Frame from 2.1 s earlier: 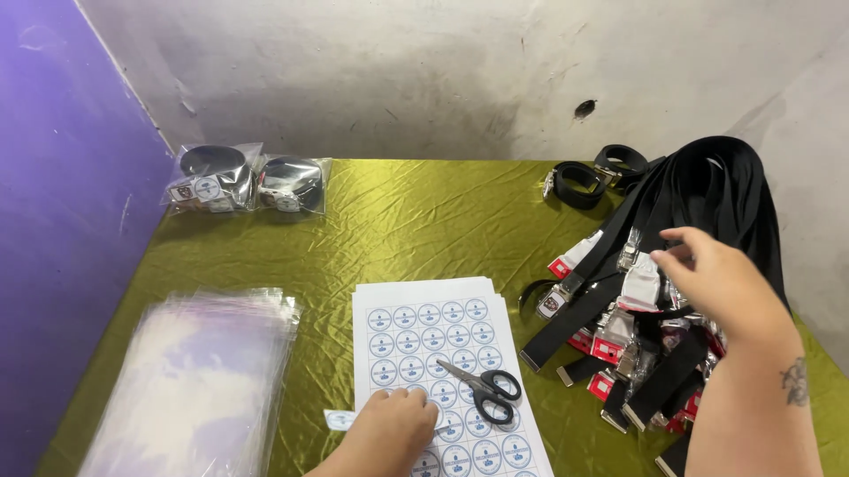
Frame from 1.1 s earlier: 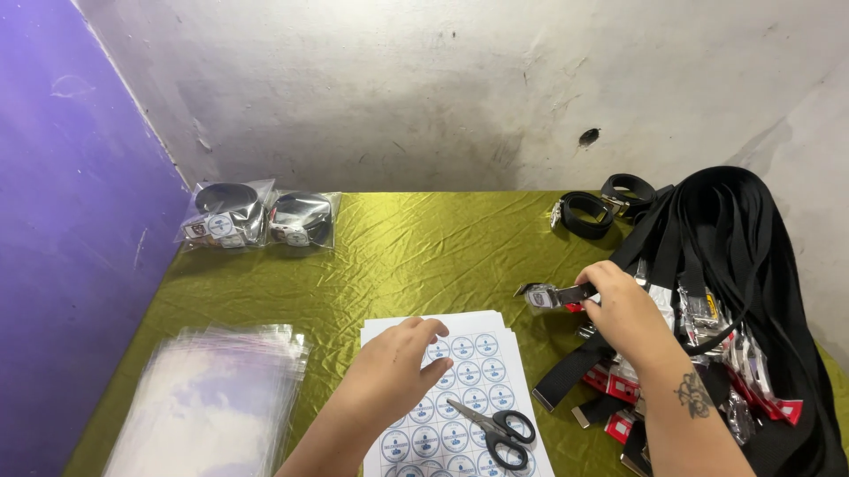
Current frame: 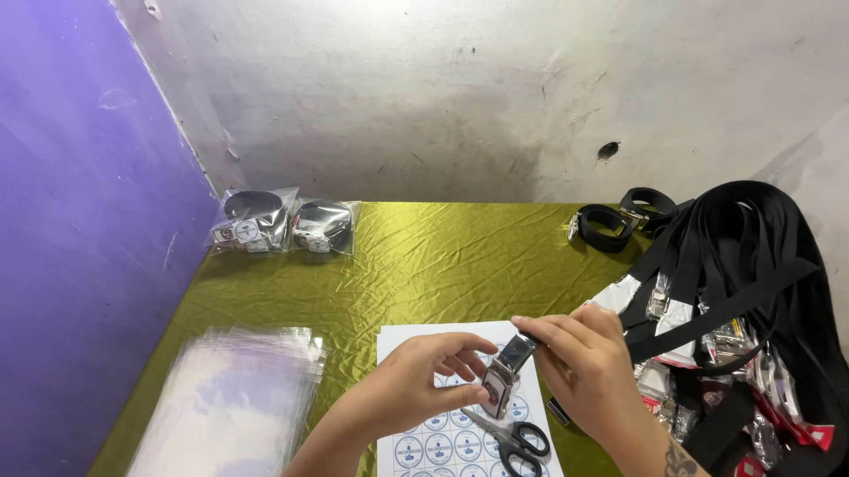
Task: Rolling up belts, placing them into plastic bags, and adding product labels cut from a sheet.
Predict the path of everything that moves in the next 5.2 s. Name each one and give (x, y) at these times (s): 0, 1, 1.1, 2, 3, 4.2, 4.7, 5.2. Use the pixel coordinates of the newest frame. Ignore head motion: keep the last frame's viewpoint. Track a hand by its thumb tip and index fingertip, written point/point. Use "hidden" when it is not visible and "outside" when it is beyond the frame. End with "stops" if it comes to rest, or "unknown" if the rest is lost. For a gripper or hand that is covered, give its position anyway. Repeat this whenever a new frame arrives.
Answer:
black belt with tiger-print buckle: (584, 347) (537, 403) (535, 403) (522, 381) (518, 395) (511, 378) (522, 381) (523, 383)
left hand: (484, 402)/(492, 357) (436, 419)/(460, 370) (437, 424)/(465, 383) (443, 384)/(447, 361) (440, 402)/(426, 406) (427, 395)/(428, 387) (420, 391)/(439, 369) (427, 382)/(443, 364)
right hand: (534, 348)/(517, 318) (516, 424)/(503, 428) (515, 425)/(503, 428) (508, 396)/(503, 372) (509, 397)/(501, 400) (519, 375)/(493, 385) (511, 404)/(497, 378) (511, 405)/(495, 384)

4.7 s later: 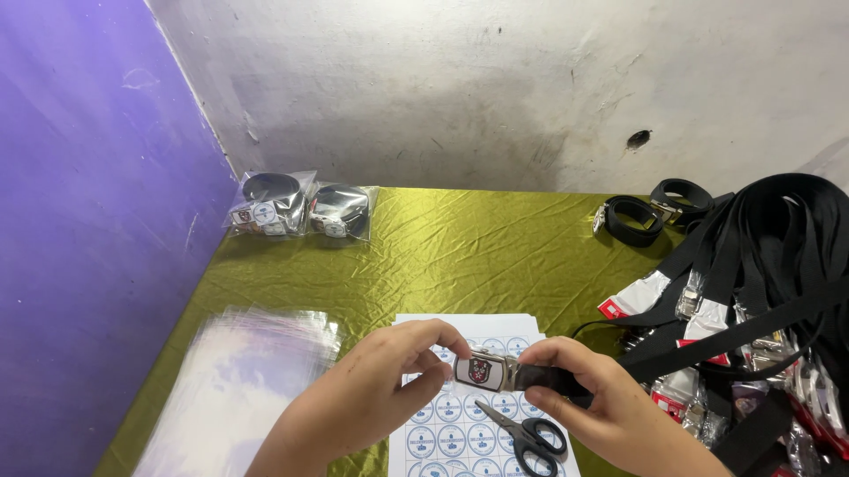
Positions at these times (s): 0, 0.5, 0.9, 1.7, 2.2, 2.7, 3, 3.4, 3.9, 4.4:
black belt with tiger-print buckle: (547, 379) (548, 381) (547, 385) (547, 392) (549, 391) (562, 395) (580, 388) (582, 349) (530, 370) (491, 401)
left hand: (440, 383)/(459, 362) (447, 376)/(464, 358) (448, 368)/(466, 359) (423, 383)/(440, 370) (434, 377)/(448, 350) (478, 399)/(500, 380) (489, 392)/(494, 385) (484, 346)/(476, 338) (438, 373)/(442, 370) (472, 406)/(472, 401)
right hand: (532, 401)/(518, 373) (532, 402)/(516, 379) (531, 407)/(515, 383) (538, 402)/(533, 398) (537, 399)/(529, 398) (525, 408)/(520, 405) (510, 402)/(513, 400) (500, 347)/(506, 352) (520, 369)/(522, 375) (489, 405)/(491, 399)

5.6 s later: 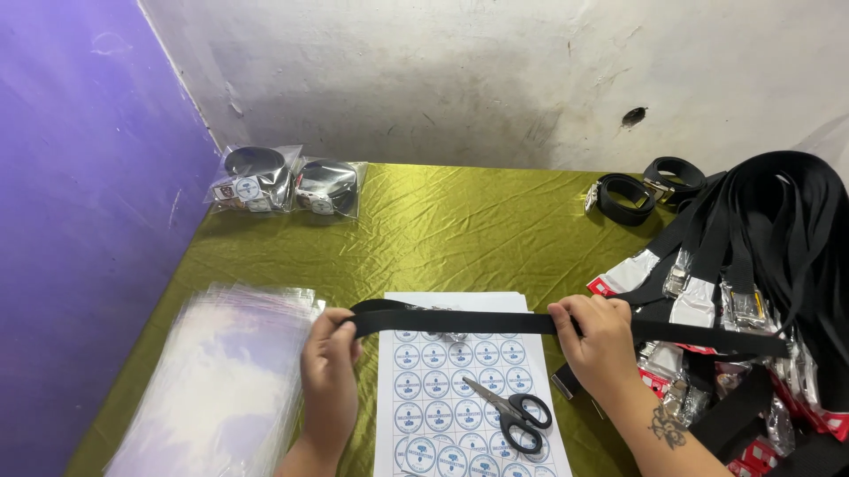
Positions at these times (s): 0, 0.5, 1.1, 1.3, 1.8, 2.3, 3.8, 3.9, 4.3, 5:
black belt with tiger-print buckle: (478, 322) (466, 369) (406, 335) (404, 356) (426, 364) (418, 353) (438, 343) (435, 336) (434, 336) (447, 352)
black-handled scissors: (512, 412) (512, 412) (512, 412) (512, 412) (512, 412) (503, 416) (531, 455) stops
left hand: (349, 330)/(364, 330) (436, 364)/(432, 321) (307, 326)/(317, 332) (340, 338)/(342, 350) (420, 360)/(412, 367) (423, 362)/(416, 368) (444, 378)/(441, 353) (445, 382)/(444, 368) (435, 370)/(429, 363) (442, 417)/(454, 410)
right hand: (549, 309)/(555, 314) (520, 368)/(509, 367) (506, 354)/(502, 347) (521, 345)/(508, 339) (507, 353)/(498, 327) (502, 431)/(499, 409) (513, 342)/(505, 310) (499, 352)/(495, 315) (476, 381)/(464, 361) (472, 392)/(468, 380)

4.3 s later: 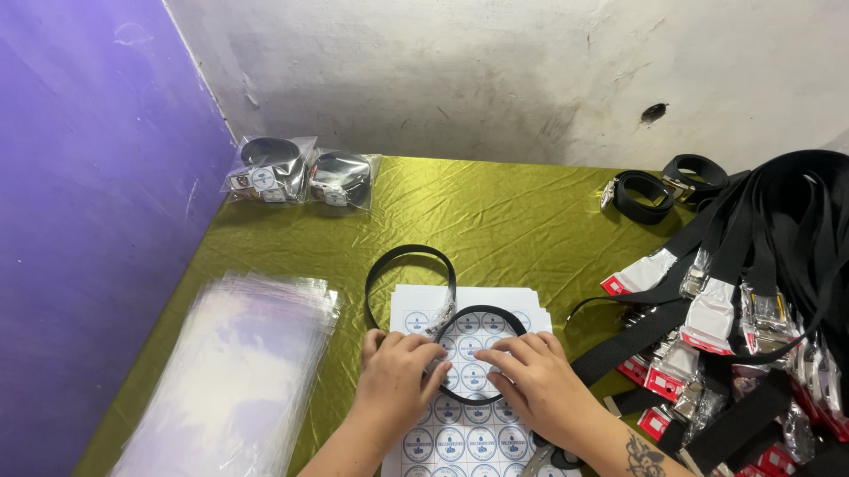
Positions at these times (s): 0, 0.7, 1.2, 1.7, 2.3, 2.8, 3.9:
black belt with tiger-print buckle: (448, 331) (461, 348) (459, 348) (458, 346) (466, 352) (475, 375) (466, 361)
left hand: (449, 365)/(443, 358) (454, 412)/(467, 405) (450, 398)/(454, 387) (451, 392)/(457, 372) (461, 404)/(478, 371) (474, 410)/(479, 363) (435, 381)/(427, 315)
right hand: (490, 377)/(478, 356) (486, 388)/(481, 376) (510, 388)/(503, 391) (509, 400)/(484, 393) (519, 370)/(511, 347) (498, 372)/(490, 364) (512, 388)/(499, 390)

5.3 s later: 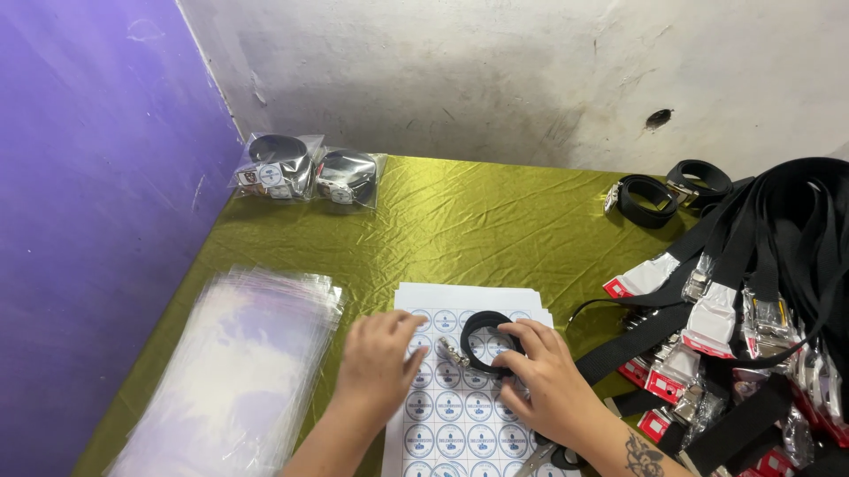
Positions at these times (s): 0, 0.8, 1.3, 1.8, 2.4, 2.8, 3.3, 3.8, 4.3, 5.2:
clear plastic bag: hidden (223, 377) (404, 294) (408, 289) (407, 290) (405, 284) (434, 287) (425, 292) (432, 314) (450, 341)
left hand: (423, 346)/(421, 318) (312, 315)/(311, 309) (437, 354)/(440, 339) (423, 335)/(422, 330) (410, 342)/(418, 331) (414, 336)/(418, 314) (433, 346)/(441, 314) (451, 366)/(467, 332) (503, 402)/(508, 358) (454, 355)/(466, 352)
right hand: (505, 387)/(498, 366) (488, 378)/(501, 363) (497, 371)/(517, 369) (497, 366)/(517, 370) (500, 365)/(500, 349) (499, 366)/(497, 351) (494, 371)/(493, 352) (496, 366)/(499, 350) (503, 371)/(497, 336) (487, 391)/(525, 329)

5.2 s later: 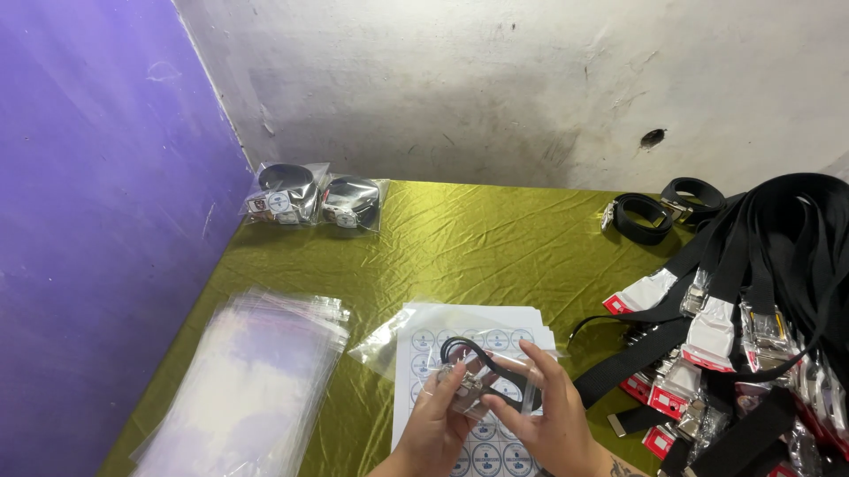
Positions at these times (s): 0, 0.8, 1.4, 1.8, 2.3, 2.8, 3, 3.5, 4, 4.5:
black belt with tiger-print buckle: (480, 371) (457, 355) (464, 353) (467, 351) (471, 349) (477, 346) (469, 352) (475, 356) (474, 354) (461, 352)
clear plastic bag: (451, 355) (443, 349) (448, 342) (450, 331) (487, 358) (505, 369) (505, 378) (507, 380) (507, 383) (495, 377)
left hand: (456, 369)/(468, 366) (423, 359)/(448, 348) (437, 372)/(459, 354) (473, 399)/(471, 338) (397, 350)/(461, 335) (471, 383)/(488, 358) (412, 348)/(463, 339) (415, 352)/(481, 346) (423, 357)/(467, 339) (437, 361)/(467, 347)
right hand: (489, 404)/(524, 341) (490, 407)/(496, 366) (495, 406)/(484, 381) (491, 414)/(484, 389) (497, 407)/(487, 385) (492, 409)/(497, 393) (484, 412)/(481, 372) (486, 410)/(492, 398) (486, 409)/(476, 376) (492, 411)/(480, 365)

